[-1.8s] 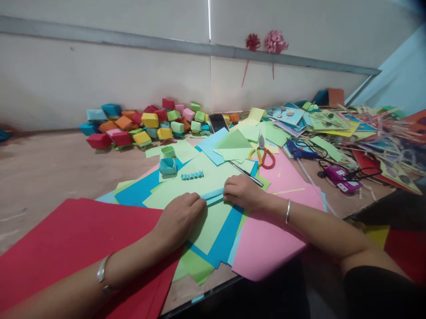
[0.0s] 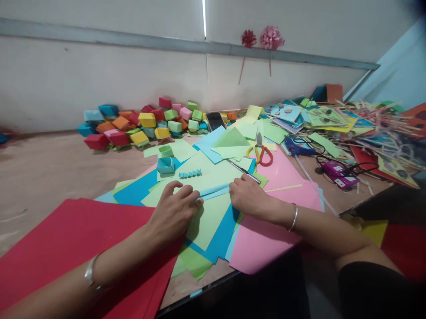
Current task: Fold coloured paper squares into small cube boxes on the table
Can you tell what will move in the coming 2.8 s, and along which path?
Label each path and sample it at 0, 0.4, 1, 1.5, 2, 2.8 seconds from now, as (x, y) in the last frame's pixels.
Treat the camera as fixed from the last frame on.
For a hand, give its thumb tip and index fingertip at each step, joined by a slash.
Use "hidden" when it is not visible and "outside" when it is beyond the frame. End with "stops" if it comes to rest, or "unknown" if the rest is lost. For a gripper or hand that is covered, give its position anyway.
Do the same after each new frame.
left hand: (195, 200)/(199, 208) (178, 209)/(177, 223) (197, 201)/(197, 200) (195, 196)/(196, 198) (193, 197)/(196, 196) (192, 200)/(193, 207)
right hand: (233, 192)/(236, 198) (233, 192)/(236, 198) (228, 186)/(229, 189) (226, 184)/(224, 188) (229, 192)/(231, 200) (226, 200)/(227, 203)

